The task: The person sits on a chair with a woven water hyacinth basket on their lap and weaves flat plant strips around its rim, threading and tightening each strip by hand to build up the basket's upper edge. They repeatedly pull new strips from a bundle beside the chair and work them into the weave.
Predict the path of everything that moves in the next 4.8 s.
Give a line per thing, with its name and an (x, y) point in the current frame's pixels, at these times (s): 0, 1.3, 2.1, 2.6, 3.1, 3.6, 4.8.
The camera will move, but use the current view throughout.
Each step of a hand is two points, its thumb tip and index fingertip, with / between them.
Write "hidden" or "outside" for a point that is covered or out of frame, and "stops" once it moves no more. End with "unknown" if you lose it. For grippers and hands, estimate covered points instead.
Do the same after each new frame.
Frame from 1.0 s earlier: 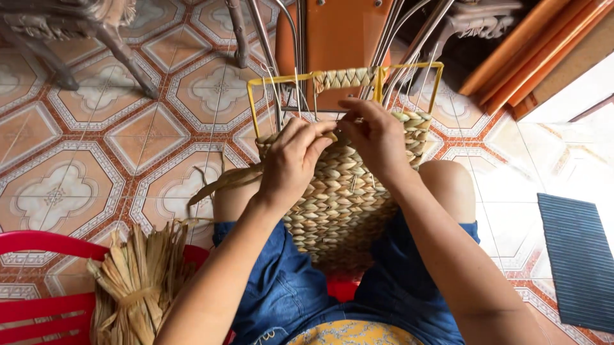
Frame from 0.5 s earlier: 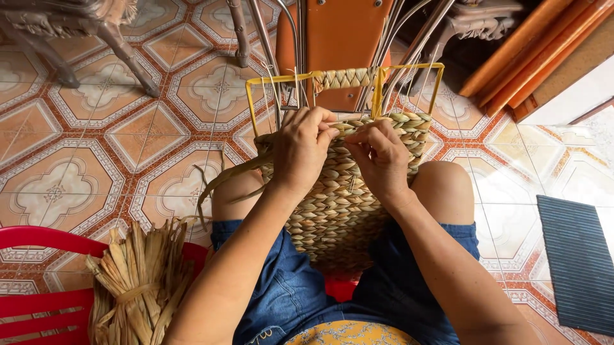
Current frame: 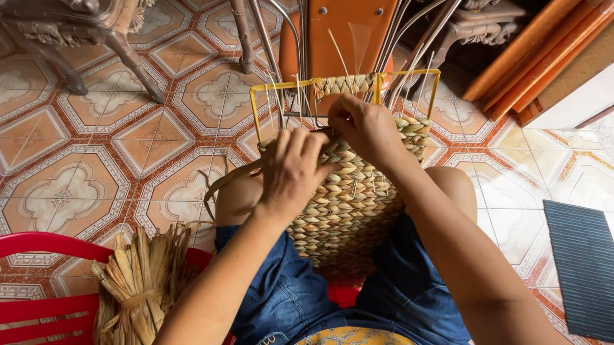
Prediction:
flat dried water hyacinth strip: (242, 171) (246, 165) (221, 142) (244, 113) (266, 186) (292, 149) (256, 132)
left hand: (335, 158)/(323, 142) (305, 131)/(300, 130) (290, 139)/(287, 130) (295, 118)/(301, 112) (309, 161)/(309, 138) (298, 155)/(278, 143) (293, 154)/(290, 144)
right hand: (333, 119)/(336, 116) (324, 126)/(320, 122) (307, 137)/(302, 124) (312, 122)/(315, 115) (306, 125)/(306, 120) (307, 119)/(318, 116) (292, 132)/(291, 126)

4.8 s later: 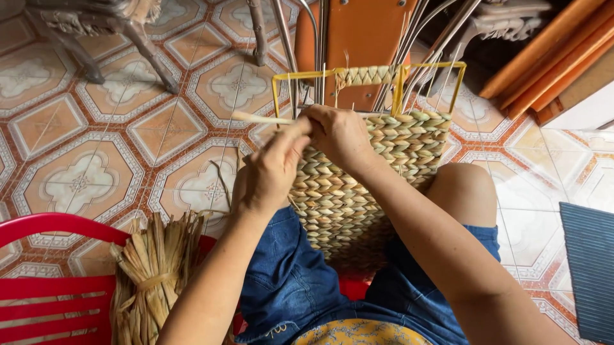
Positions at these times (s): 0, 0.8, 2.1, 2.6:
woven water hyacinth basket with yellow frame: (360, 178) (362, 184) (366, 185) (369, 188)
flat dried water hyacinth strip: (273, 121) (290, 136) (279, 139) (270, 143)
left hand: (310, 142)/(307, 132) (285, 146)/(280, 138) (279, 143)/(261, 135) (267, 137)/(260, 132)
right hand: (307, 122)/(306, 116) (303, 136)/(304, 121) (300, 120)/(302, 112) (291, 136)/(292, 129)

